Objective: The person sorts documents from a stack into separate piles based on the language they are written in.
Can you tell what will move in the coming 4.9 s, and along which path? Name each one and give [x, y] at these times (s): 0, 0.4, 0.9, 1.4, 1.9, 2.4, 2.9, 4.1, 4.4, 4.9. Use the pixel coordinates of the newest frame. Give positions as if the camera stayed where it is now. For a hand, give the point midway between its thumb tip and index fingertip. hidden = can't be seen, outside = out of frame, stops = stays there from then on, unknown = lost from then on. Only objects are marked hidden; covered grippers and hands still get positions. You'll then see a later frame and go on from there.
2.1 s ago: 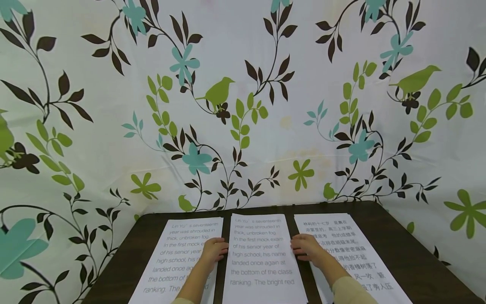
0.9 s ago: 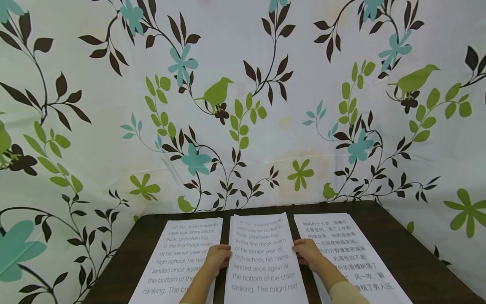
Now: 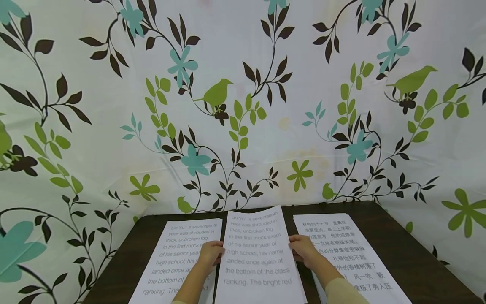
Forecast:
white sheet with English text: [257, 252] [247, 249] [234, 246] [224, 245] [212, 245] [200, 247] [188, 249] [182, 254] [184, 254] [183, 258]
left hand: [221, 252] [212, 248] [197, 245] [185, 245] [172, 246] [158, 246] [146, 249] [141, 252] [143, 254] [143, 256]
right hand: [287, 247] [277, 243] [262, 238] [253, 237] [243, 240] [231, 244] [220, 247] [213, 252] [213, 253] [212, 257]

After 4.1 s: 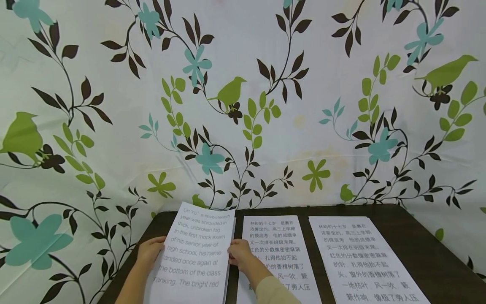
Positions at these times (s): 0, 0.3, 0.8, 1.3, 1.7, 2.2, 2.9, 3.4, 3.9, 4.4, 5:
left hand: [158, 246] [159, 248] [160, 251] [160, 248] [163, 245] [170, 243] [186, 241] [207, 241] [222, 244] [232, 248] [233, 248]
right hand: [226, 251] [226, 252] [225, 255] [226, 254] [230, 253] [240, 248] [262, 243] [275, 241] [285, 242] [294, 243] [302, 244]

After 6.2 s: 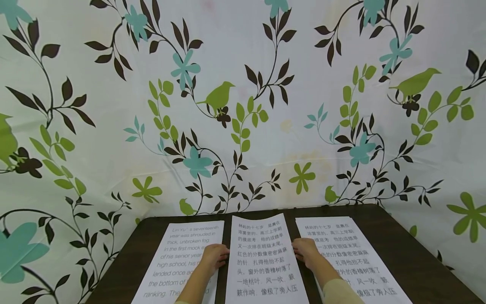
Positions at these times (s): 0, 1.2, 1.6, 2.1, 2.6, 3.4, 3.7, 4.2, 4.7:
white sheet with Chinese text: [263, 256] [260, 258] [260, 257] [261, 256] [261, 259] [256, 249] [259, 243] [271, 231] [289, 226]
left hand: [223, 253] [227, 263] [226, 262] [227, 262] [226, 262] [222, 249] [225, 242] [236, 230] [253, 225]
right hand: [292, 248] [288, 260] [289, 258] [291, 254] [291, 256] [287, 245] [289, 239] [302, 226] [321, 222]

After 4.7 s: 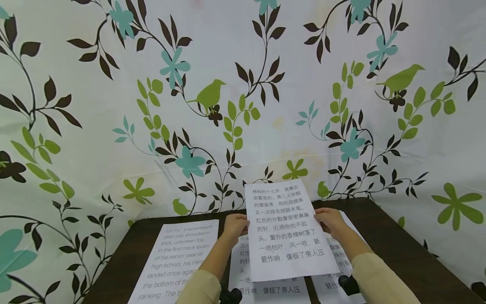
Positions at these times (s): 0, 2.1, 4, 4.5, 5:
white sheet with Chinese text: [283, 222] [338, 239] [333, 250] stops
left hand: [247, 223] [304, 240] [295, 247] [276, 243] [255, 238]
right hand: [314, 217] [373, 229] [377, 239] [351, 229] [329, 231]

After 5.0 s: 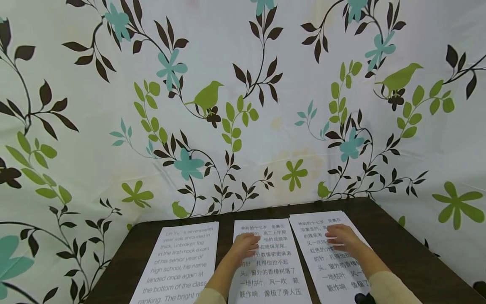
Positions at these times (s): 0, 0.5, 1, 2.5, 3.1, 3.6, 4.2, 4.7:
white sheet with Chinese text: [266, 258] [266, 258] [266, 258] [265, 259] [264, 264] [262, 263] [265, 254] [278, 244]
left hand: [255, 240] [238, 239] [225, 249] [227, 259] [228, 266] [225, 268] [227, 259] [240, 246]
right hand: [329, 232] [315, 235] [306, 247] [296, 258] [295, 262] [293, 264] [296, 253] [307, 239]

